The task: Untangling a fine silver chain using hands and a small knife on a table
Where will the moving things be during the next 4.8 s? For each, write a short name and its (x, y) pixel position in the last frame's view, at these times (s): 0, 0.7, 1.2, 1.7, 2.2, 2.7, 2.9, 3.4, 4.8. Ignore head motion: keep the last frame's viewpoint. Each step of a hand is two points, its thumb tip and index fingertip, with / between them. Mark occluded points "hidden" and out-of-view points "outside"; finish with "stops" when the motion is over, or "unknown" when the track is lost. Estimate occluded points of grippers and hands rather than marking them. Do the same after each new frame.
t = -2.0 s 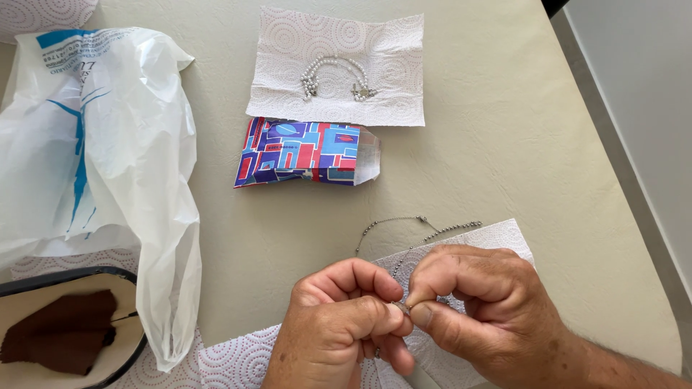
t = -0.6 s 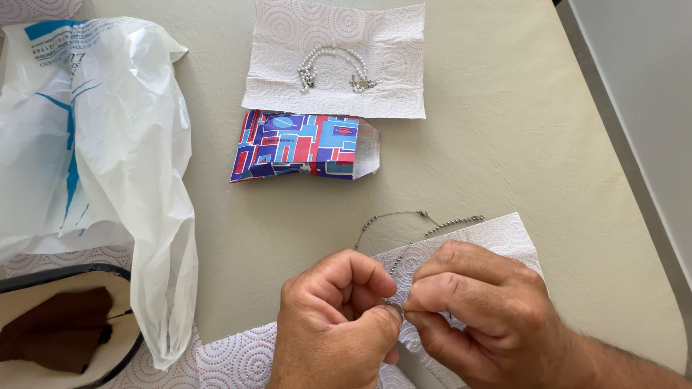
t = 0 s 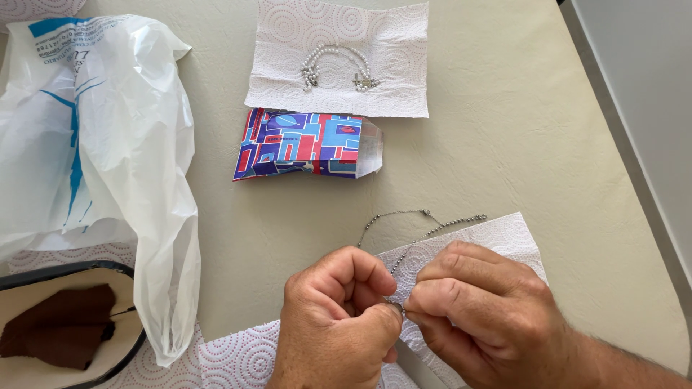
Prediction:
fine silver beaded chain: (398, 263) (399, 264) (399, 265) (399, 263) (397, 261) (397, 260) (398, 259) (406, 260) (417, 259)
left hand: (386, 318)/(391, 298) (383, 316)/(392, 300) (407, 307)/(389, 294) (410, 309)/(392, 295) (389, 304)/(410, 300) (422, 292)/(424, 290) (421, 294)/(423, 295) (416, 311)/(420, 318) (410, 303)/(410, 316)
right hand: (412, 301)/(415, 308) (412, 302)/(416, 307) (414, 305)/(424, 314) (417, 305)/(423, 319) (422, 303)/(427, 315) (428, 291)/(436, 295) (429, 290)/(434, 293) (425, 302)/(435, 288) (430, 309)/(449, 279)

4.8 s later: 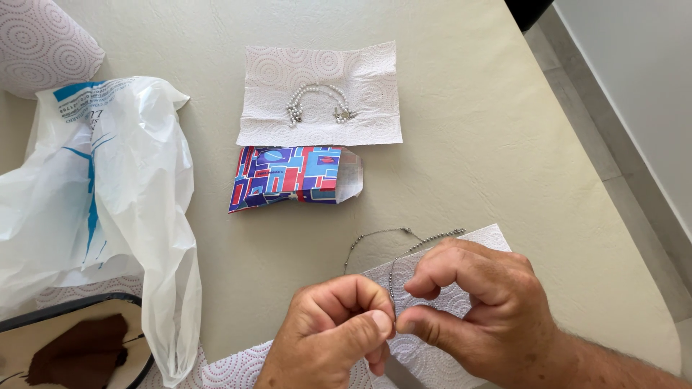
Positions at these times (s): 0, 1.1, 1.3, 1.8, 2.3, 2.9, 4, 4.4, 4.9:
fine silver beaded chain: (391, 274) (386, 272) (382, 274) (377, 270) (382, 269) stops
small steel knife: (405, 378) (396, 375) (403, 377) (478, 309) (420, 308) (417, 308) (412, 308) (409, 309) (405, 315)
left hand: (387, 316)/(388, 328) (376, 306)/(376, 309) (366, 305)/(369, 306) (365, 293)/(367, 301) (375, 304)/(377, 309) (373, 300)/(376, 307) (372, 300)/(374, 303) (374, 299)/(373, 299) (373, 301)/(366, 313)
right hand: (399, 320)/(417, 291) (400, 373)/(432, 370) (417, 382)/(435, 381) (472, 331)/(451, 330) (422, 313)/(416, 301) (418, 311)/(412, 302) (411, 314)/(407, 306) (407, 316)/(409, 313) (402, 326)/(403, 319)

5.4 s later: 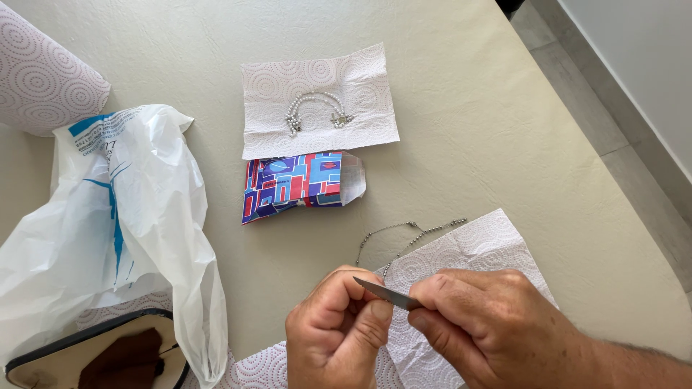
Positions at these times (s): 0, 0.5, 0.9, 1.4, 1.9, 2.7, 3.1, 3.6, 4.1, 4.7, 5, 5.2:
small steel knife: (417, 306) (422, 306) (425, 307) (426, 301) (424, 300) (423, 303) (424, 305) (423, 306) (420, 310) (421, 311) (423, 314) (425, 319)
left hand: (390, 294)/(386, 304) (395, 302)/(392, 311) (393, 308)/(393, 318) (393, 301)/(393, 309) (397, 303)/(391, 303) (386, 300)/(389, 304) (386, 303)/(384, 300) (388, 303)/(389, 305) (394, 304)/(394, 310) (390, 300)/(383, 319) (392, 303)/(380, 325) (394, 305)/(377, 331)
right hand: (415, 315)/(414, 312) (422, 313)/(420, 311) (422, 312)/(424, 313) (422, 308)/(424, 309) (421, 307)/(423, 305) (421, 309)/(424, 309) (421, 312)/(422, 312) (421, 314)/(420, 315) (418, 317)/(414, 314) (417, 320)/(418, 322) (417, 326)/(430, 343) (418, 328)/(439, 349)

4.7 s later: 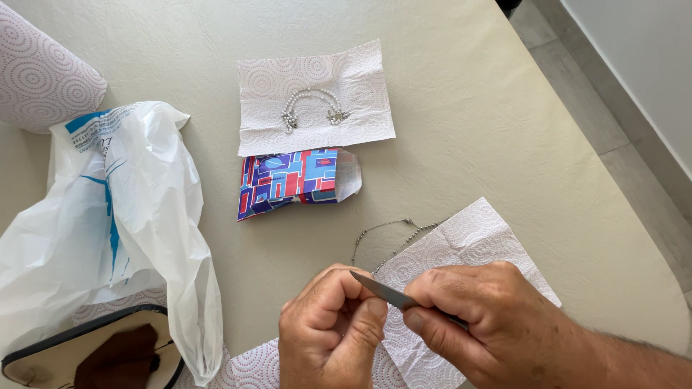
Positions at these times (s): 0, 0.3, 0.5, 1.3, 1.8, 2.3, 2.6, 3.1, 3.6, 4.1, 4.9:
small steel knife: (413, 306) (415, 309) (418, 315) (442, 278) (468, 289) (448, 307) (443, 312) (442, 317) (440, 311) stops
left hand: (382, 295)/(375, 314) (384, 298)/(372, 319) (386, 300)/(369, 326) (387, 297)/(390, 309) (403, 299)/(400, 318) (414, 312)/(407, 323) (414, 314)/(408, 326) (411, 316)/(408, 324) (409, 314)/(406, 325) stops
right hand: (409, 315)/(410, 317) (409, 321)/(422, 338) (410, 323)/(431, 344) (443, 297)/(427, 300) (466, 295)/(437, 277) (443, 302)/(443, 289) (438, 307)/(446, 301) (434, 310)/(445, 305) (433, 308)/(441, 302) (428, 307)/(443, 303) (426, 312)/(439, 310)

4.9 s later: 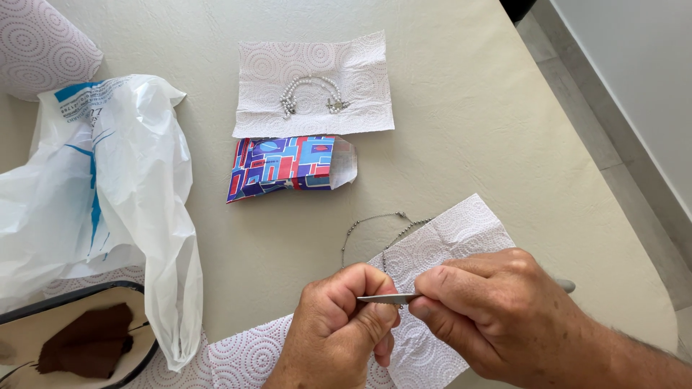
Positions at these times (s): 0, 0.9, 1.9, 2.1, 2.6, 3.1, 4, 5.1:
fine silver beaded chain: (384, 253) (383, 252) (375, 250) (377, 251) (372, 253) (364, 246) (362, 248) (368, 251)
small steel knife: (425, 297) (419, 293) (437, 350) (419, 344) (401, 310) stops
white embossed paper towel sheet: (446, 282) (446, 282) (446, 282) (446, 282) (446, 282) (426, 284) (438, 279) (438, 279)
left hand: (397, 302)/(391, 315) (382, 290)/(384, 296) (378, 278)/(376, 293) (379, 282)/(378, 295) (367, 275)/(371, 280) (360, 272)/(367, 273) (368, 289)/(364, 283) (381, 297)/(389, 294)
right hand: (415, 303)/(428, 303) (412, 301)/(414, 303) (422, 355)/(454, 349) (404, 351)/(442, 344) (381, 296)/(393, 291) (358, 266)/(367, 265) (365, 292)/(364, 281) (405, 273)/(417, 282)

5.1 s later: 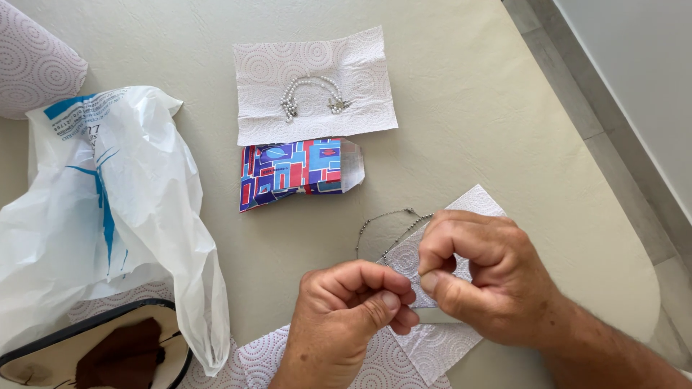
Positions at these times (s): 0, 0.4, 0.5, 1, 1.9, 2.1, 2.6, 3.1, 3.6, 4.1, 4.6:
left hand: (400, 294)/(407, 290) (396, 288)/(394, 279) (398, 289)/(394, 281) (400, 291)/(396, 284) (400, 295)/(401, 292) (399, 295)/(401, 292) (394, 294)/(396, 287) (392, 303)/(384, 281) (393, 307)/(386, 287) (395, 303)/(387, 290) (397, 287)/(400, 285)
right hand: (425, 274)/(438, 283) (417, 271)/(426, 281) (414, 272)/(424, 281) (413, 271)/(422, 282) (415, 277)/(422, 287) (414, 279)/(421, 289) (412, 286)/(421, 292) (410, 296)/(420, 302) (405, 300)/(416, 307) (401, 300)/(413, 307) (400, 287)/(408, 296)

